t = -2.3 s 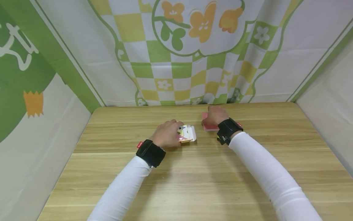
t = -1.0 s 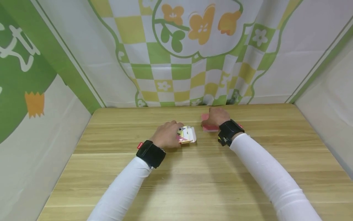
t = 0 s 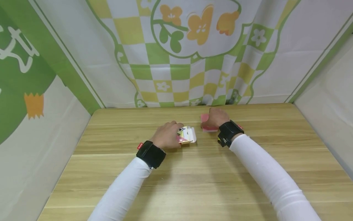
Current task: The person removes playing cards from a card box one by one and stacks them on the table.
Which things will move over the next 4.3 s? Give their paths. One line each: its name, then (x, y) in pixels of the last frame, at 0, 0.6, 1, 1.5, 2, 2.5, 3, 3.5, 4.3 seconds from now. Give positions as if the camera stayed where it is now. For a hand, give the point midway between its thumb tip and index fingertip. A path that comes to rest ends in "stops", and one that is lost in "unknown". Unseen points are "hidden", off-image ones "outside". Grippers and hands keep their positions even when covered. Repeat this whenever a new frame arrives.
playing card box: (185, 135) (185, 135) (187, 133) (186, 131) (185, 130) (184, 130) (182, 127) stops
left hand: (177, 135) (176, 135) (177, 133) (179, 131) (179, 131) (177, 129) stops
right hand: (201, 123) (201, 121) (192, 119) (186, 129) (185, 130) (186, 127) (193, 124) (185, 129) (187, 130)

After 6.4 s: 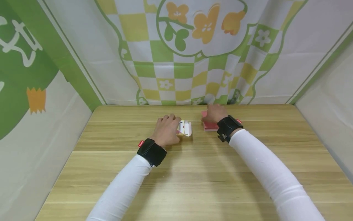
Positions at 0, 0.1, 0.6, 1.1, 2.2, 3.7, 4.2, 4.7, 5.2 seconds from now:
right hand: (200, 115) (200, 115) (201, 117) (201, 118) (201, 120) (201, 121) (201, 121) (202, 121) (207, 118)

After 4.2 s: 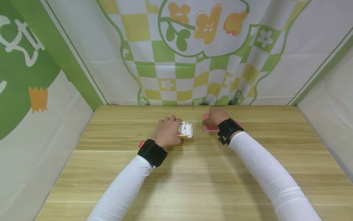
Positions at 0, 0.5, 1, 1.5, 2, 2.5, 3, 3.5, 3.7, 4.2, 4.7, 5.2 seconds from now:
red-backed playing card: hidden hidden hidden hidden hidden hidden (196, 128) (197, 128) (197, 128) (197, 128) (202, 128) (209, 119)
left hand: (175, 130) (175, 131) (176, 129) (179, 127) (180, 127) (181, 127) (178, 126) (177, 127) stops
right hand: (202, 122) (203, 121) (208, 118) (193, 121) (188, 127) (189, 129) (194, 129) (197, 126) (192, 127) (192, 130) (197, 129) (201, 121)

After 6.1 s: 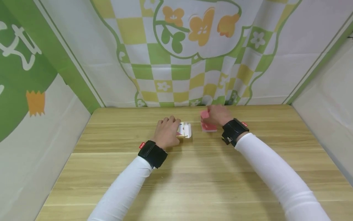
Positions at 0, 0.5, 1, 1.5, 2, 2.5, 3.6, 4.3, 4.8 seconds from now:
right hand: (199, 116) (199, 118) (199, 120) (199, 121) (199, 121) (199, 122) (198, 122) (202, 120) (191, 125)

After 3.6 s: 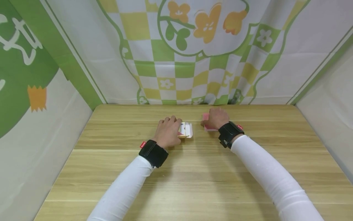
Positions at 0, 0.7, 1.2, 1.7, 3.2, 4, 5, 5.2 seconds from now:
red-backed playing card: hidden hidden hidden hidden (199, 130) (199, 128) (210, 119) (210, 118)
left hand: (174, 130) (175, 129) (179, 129) (179, 130) (179, 131) (181, 128) (173, 127) (173, 127)
right hand: (201, 121) (204, 119) (194, 124) (186, 132) (199, 130) (191, 132) (205, 116) (203, 116)

